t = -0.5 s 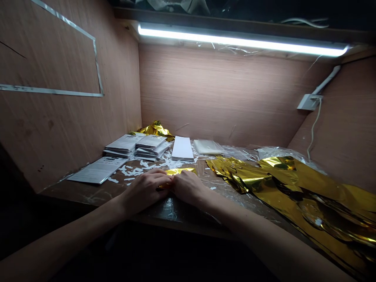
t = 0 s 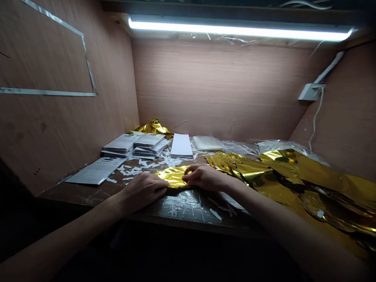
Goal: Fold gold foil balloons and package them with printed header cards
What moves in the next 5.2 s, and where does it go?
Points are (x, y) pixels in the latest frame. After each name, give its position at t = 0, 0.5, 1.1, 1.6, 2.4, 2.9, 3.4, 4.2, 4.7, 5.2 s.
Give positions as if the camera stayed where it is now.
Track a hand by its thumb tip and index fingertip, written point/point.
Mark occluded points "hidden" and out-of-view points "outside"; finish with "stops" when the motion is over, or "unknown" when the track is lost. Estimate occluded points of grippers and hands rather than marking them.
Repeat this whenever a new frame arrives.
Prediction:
gold foil balloon: (175, 177) (177, 176) (178, 175) (184, 173) (189, 177) (190, 178) (193, 179) (190, 180) (194, 180) (190, 180)
left hand: (167, 186)/(170, 189) (161, 183)/(168, 181) (167, 181)/(175, 170) (183, 167)/(181, 170) (190, 172)/(188, 165) (191, 174)/(189, 181) (191, 181)/(192, 184) (183, 179)/(197, 174) (185, 179)/(195, 174) (185, 179)/(190, 177)
right hand: (187, 183)/(182, 183) (192, 186)/(181, 182) (194, 185)/(179, 185) (196, 187)/(188, 192) (195, 188)/(190, 185) (194, 189)/(191, 180) (192, 168)/(190, 161) (193, 169)/(190, 168) unknown

